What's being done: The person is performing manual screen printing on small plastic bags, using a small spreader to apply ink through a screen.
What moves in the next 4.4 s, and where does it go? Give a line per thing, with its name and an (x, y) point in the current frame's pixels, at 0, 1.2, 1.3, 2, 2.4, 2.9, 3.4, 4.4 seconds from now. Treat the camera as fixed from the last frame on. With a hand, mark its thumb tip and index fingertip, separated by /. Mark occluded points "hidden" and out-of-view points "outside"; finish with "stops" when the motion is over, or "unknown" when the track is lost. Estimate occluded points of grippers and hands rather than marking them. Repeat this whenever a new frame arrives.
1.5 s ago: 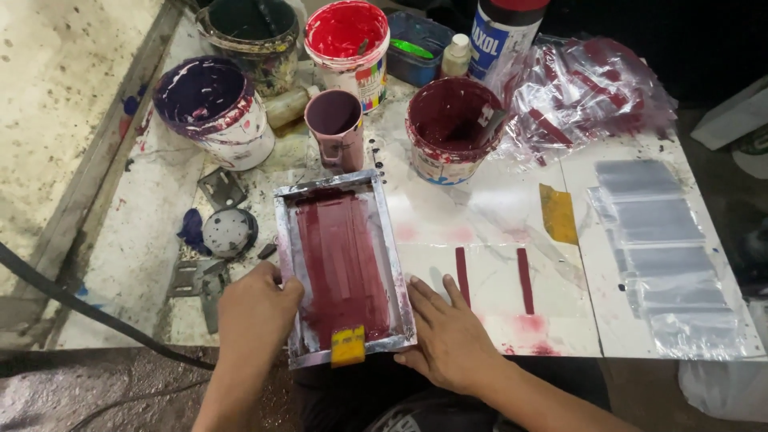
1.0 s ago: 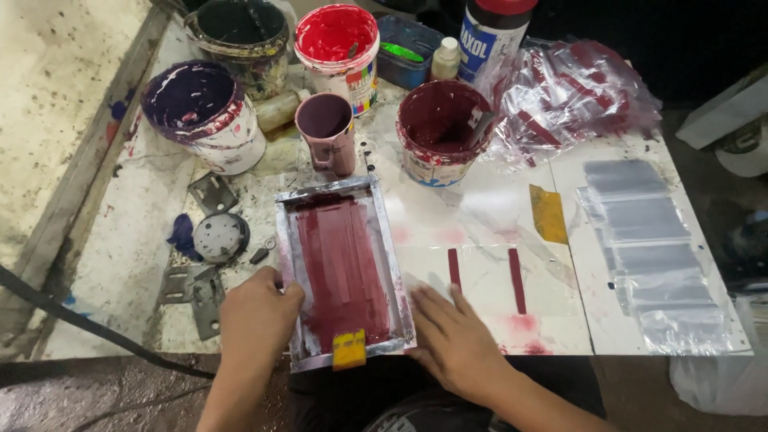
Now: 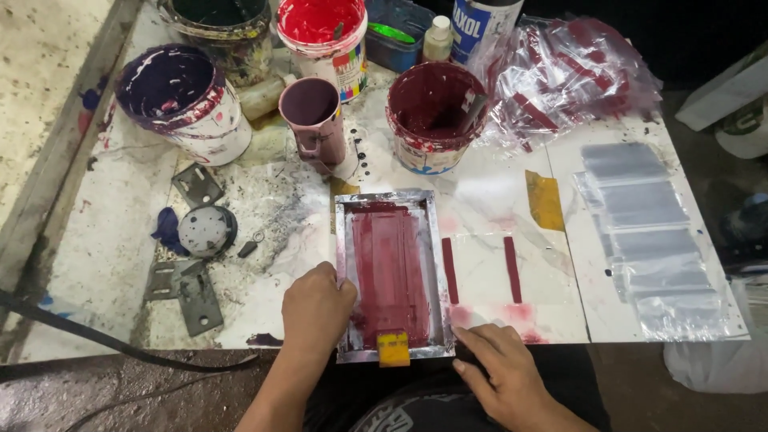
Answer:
left hand: (340, 286)/(332, 298) (341, 288)/(334, 298) (340, 287)/(333, 299) (340, 289)/(333, 301) (340, 287)/(334, 296) (341, 287)/(335, 300) (345, 284)/(337, 296) (368, 364)/(343, 258)
right hand: (457, 362)/(456, 327) (457, 361)/(456, 329) (459, 361)/(457, 330) (456, 361)/(455, 330) (456, 361)/(454, 331) (456, 361)/(453, 329) (453, 359)/(448, 329) (435, 360)/(437, 330)

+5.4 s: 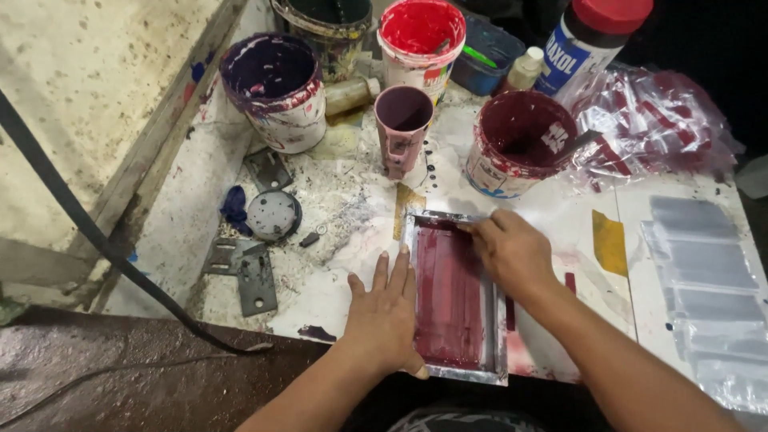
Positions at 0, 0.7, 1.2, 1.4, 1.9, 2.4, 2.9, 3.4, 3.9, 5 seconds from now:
small yellow spreader: (468, 227) (445, 355) (458, 260) (455, 238) (447, 333) (444, 222) (439, 362) (442, 238) (442, 358) (456, 329)
right hand: (478, 234)/(476, 228) (444, 355)/(464, 362) (462, 261)/(456, 258) (466, 239)/(465, 236) (469, 347)/(465, 340) (448, 223)/(461, 226) (454, 370)/(450, 365) (446, 238)/(448, 237) (443, 356)/(458, 363) (459, 333)/(464, 339)

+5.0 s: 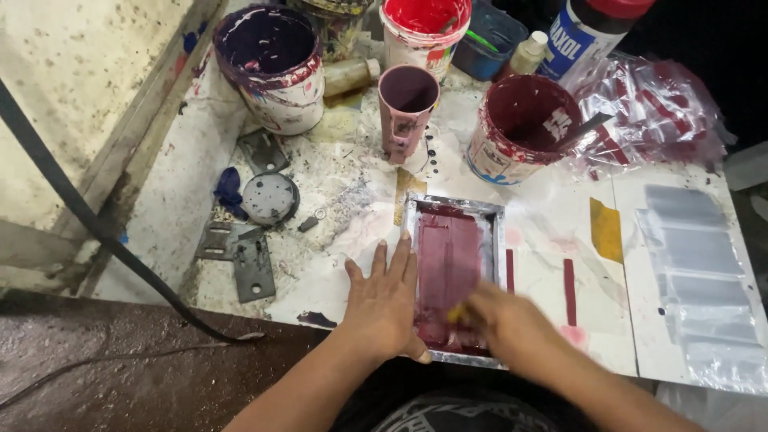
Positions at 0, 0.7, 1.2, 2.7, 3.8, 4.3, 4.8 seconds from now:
metal screen printing frame: (454, 278) (455, 275) (450, 278) (453, 285) (448, 286) (333, 246) (313, 228)
small yellow spreader: (457, 314) (442, 311) (440, 347) (445, 351) (445, 351) (330, 320) (304, 292)
left hand: (427, 364)/(413, 251) (426, 362)/(412, 250) (425, 363)/(411, 251) (415, 284)/(406, 242) (400, 280)/(392, 290) (288, 249)/(285, 262) (265, 223)/(256, 230)
right hand: (461, 318)/(465, 325) (465, 328)/(444, 304) (447, 356)/(446, 349) (555, 337)/(559, 313) (616, 330)/(616, 316) stops

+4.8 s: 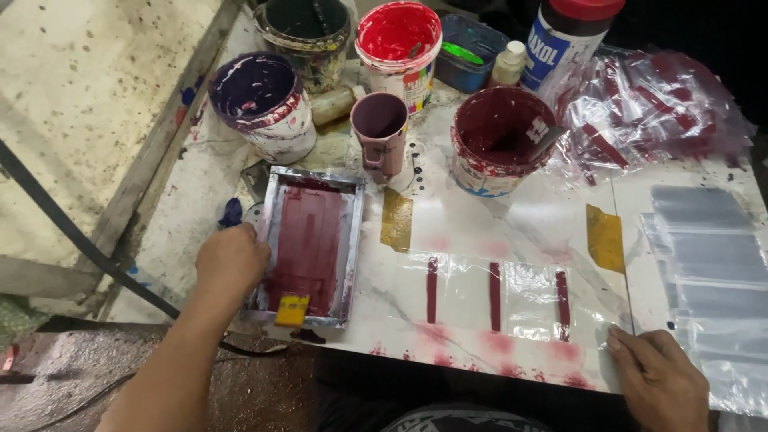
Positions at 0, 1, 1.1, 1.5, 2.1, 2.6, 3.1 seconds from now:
metal screen printing frame: (306, 248) (293, 235) stops
clear plastic bag strip with maroon stripes: (494, 296) (494, 296) (496, 294) (497, 296) (502, 294) (659, 219) (713, 89)
left hand: (257, 247)/(251, 254) (371, 270)/(363, 269) (392, 283)/(382, 280) (383, 293)/(393, 293) (402, 281)/(399, 293) (561, 233)/(568, 233) (626, 75)/(610, 76)
right hand: (614, 340)/(613, 327) (618, 326)/(632, 308) (614, 323)/(629, 305) (618, 323)/(620, 310) (634, 328)/(629, 328) outside outside

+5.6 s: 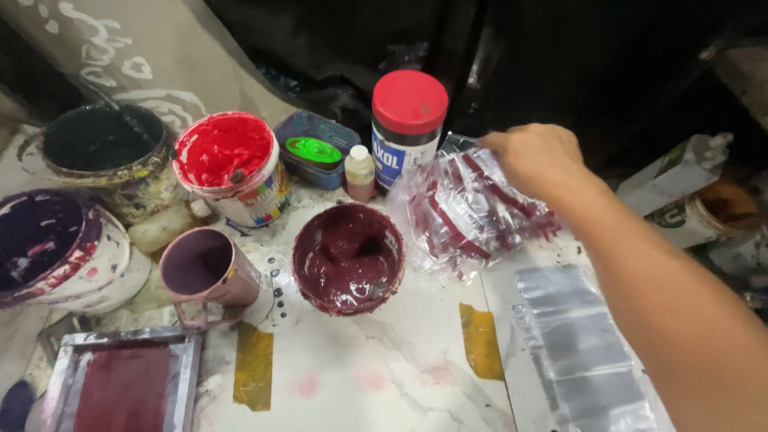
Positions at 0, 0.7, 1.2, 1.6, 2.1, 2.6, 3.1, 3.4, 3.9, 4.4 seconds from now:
clear plastic bag strip with maroon stripes: (466, 204) (460, 202) (458, 203) (457, 206) (487, 209) stops
blank clear plastic bag strip: hidden hidden hidden hidden hidden (578, 372) (584, 372) (586, 375) (594, 385) (600, 389)
right hand: (507, 150)/(484, 152) (523, 166)/(484, 163) (504, 158)/(490, 161) (521, 166)/(486, 165) (564, 195)/(547, 170) (602, 421)/(611, 397) (611, 423)/(606, 419) (608, 431)/(610, 421) (615, 401)/(610, 393) (636, 401)/(641, 372)

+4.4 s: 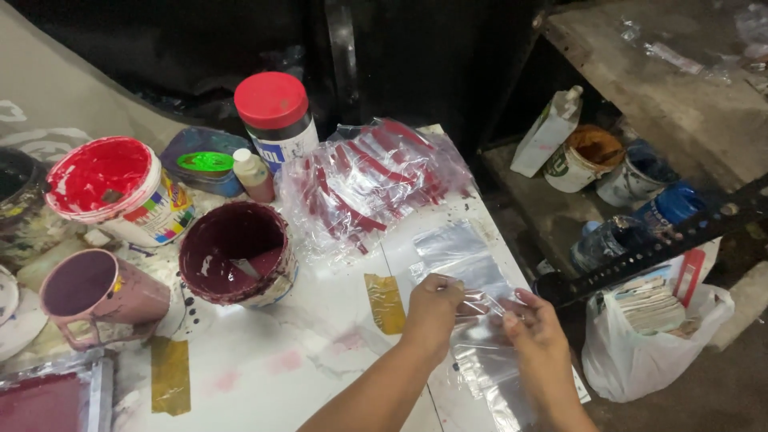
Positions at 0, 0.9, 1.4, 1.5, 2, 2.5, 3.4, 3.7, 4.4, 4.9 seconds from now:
blank clear plastic bag strip: (482, 314) (471, 300) (463, 283) (462, 284) (451, 268) (451, 277) (338, 416) (307, 424) (304, 412) (301, 424)
left hand: (462, 289)/(462, 284) (441, 233)/(443, 234) (427, 203)/(425, 197) (425, 199)/(423, 192) (393, 164)/(393, 159) (369, 206)/(360, 184) outside/(240, 426) outside outside/(185, 427) outside/(174, 424)
right hand: (507, 316)/(517, 293) (485, 326)/(479, 297) (482, 325)/(476, 306) (478, 327)/(474, 315) (482, 320)/(493, 330) (512, 299)/(517, 278) (439, 343)/(433, 328) (413, 365)/(412, 338) (409, 352)/(402, 341) (407, 383)/(414, 332)

